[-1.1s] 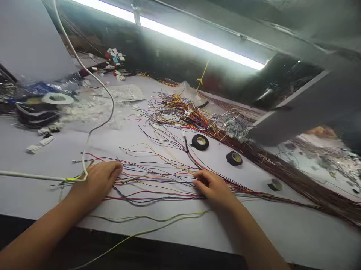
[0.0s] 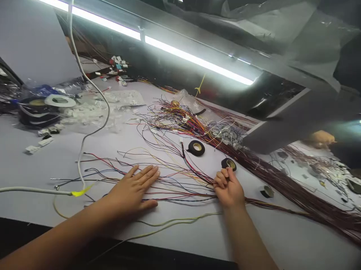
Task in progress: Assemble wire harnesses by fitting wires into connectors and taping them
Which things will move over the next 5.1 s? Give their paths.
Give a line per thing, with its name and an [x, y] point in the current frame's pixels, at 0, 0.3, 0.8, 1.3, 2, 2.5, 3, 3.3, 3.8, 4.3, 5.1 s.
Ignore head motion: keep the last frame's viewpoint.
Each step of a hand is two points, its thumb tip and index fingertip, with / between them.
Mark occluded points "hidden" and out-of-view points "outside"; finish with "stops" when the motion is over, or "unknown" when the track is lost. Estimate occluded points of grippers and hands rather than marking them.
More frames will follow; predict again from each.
multicolored wire harness: [192, 187] [188, 189] [189, 187] [195, 186] [174, 175] [176, 168] [179, 174] [181, 177] stops
small white connector: hidden hidden hidden hidden hidden [136, 119] [131, 115] [145, 144] [147, 145] stops
left hand: [148, 207]/[152, 177] [149, 204]/[151, 178] [157, 210]/[158, 180] [173, 186]/[172, 167] [91, 131]/[96, 127] [133, 125]/[130, 125] [125, 120]/[125, 118] [134, 147]/[136, 141] [136, 148]/[139, 145] [137, 149]/[139, 145] [139, 149]/[141, 151]
right hand: [219, 170]/[218, 177] [192, 185]/[192, 187] [196, 186]/[195, 184] [245, 175]/[240, 186] [133, 155]/[133, 158] [140, 148]/[138, 151] [142, 148]/[139, 149] [144, 148]/[141, 150] [145, 151]/[143, 152] [146, 152]/[143, 153] [143, 153]/[141, 155]

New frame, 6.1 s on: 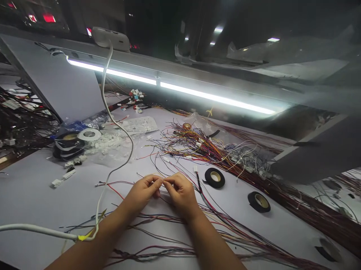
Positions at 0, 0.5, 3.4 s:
multicolored wire harness: [206, 223] [207, 220] [229, 228]
right hand: [159, 185]/[155, 185] [160, 186]/[158, 189] [327, 180]/[317, 177]

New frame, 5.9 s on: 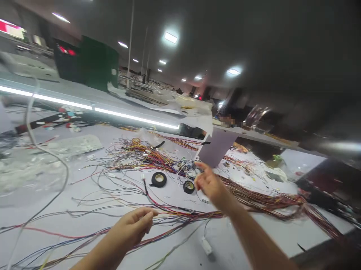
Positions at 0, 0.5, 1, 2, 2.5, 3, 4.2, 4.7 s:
small white connector: hidden [119, 202] [118, 202] [117, 202] [117, 204] [114, 201] [118, 205] [110, 200]
thin wire with white plug: [206, 246] [184, 227] [185, 224] [192, 233] [192, 233] [193, 231] [198, 234] [204, 238]
left hand: [145, 213]/[147, 217] [108, 204]/[113, 207] [97, 202]/[104, 198] [106, 208]/[111, 204] [107, 208]/[113, 205] [102, 206]/[110, 203] [106, 212]/[109, 210] [103, 204]/[106, 201]
right hand: [190, 181]/[186, 169] [113, 208]/[108, 207] [116, 206]/[115, 211] [116, 210]/[113, 211] [115, 212]/[112, 214] [119, 206]/[114, 207] [116, 210]/[114, 213] [110, 207]/[107, 209]

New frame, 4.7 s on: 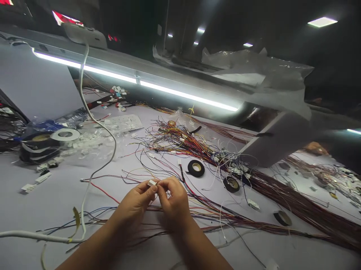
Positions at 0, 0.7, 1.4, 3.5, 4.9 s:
multicolored wire harness: [197, 214] [174, 200] [174, 200] [185, 211] [189, 213]
large black tape roll: [196, 168] [196, 168] [196, 168] [196, 168] [170, 175]
small white connector: [152, 183] [131, 171] [126, 171] hidden [126, 178]
thin wire with white plug: [271, 264] hidden hidden [257, 259] [257, 259]
left hand: [147, 186]/[148, 182] [131, 175]/[131, 169] [128, 172]/[129, 176] unknown
right hand: [153, 190]/[149, 191] [143, 171]/[144, 174] [157, 157]/[157, 161] [133, 201]/[135, 207] [171, 185]/[165, 181]

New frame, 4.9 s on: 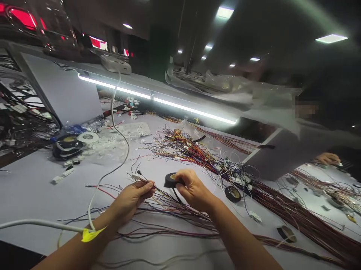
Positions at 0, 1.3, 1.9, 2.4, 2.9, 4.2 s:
multicolored wire harness: [189, 214] [199, 223] [209, 225] [216, 229] [223, 228] [249, 242]
large black tape roll: [173, 180] [149, 202] [157, 197] [169, 192] [180, 196] [178, 211]
small white connector: [135, 178] [137, 173] [148, 171] [151, 169] [150, 162] [237, 199]
left hand: [146, 189]/[147, 188] [149, 184]/[151, 183] [156, 178]/[158, 180] [162, 175]/[165, 181] [170, 176]/[173, 181] [202, 190]/[201, 193]
right hand: [174, 187]/[169, 184] [155, 191]/[150, 185] [167, 192]/[167, 176] [174, 191]/[179, 174] [180, 191]/[180, 184] unknown

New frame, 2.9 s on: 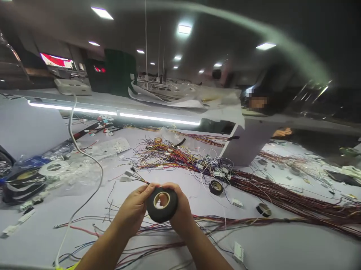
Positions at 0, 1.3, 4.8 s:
multicolored wire harness: [200, 223] [224, 229] [221, 251]
large black tape roll: [162, 204] [165, 221] [174, 249]
small white connector: [125, 178] [210, 192] [171, 170]
thin wire with white plug: [239, 252] [239, 252] [244, 237]
left hand: [147, 187]/[152, 191] [179, 192]/[180, 196] [175, 214]/[169, 228]

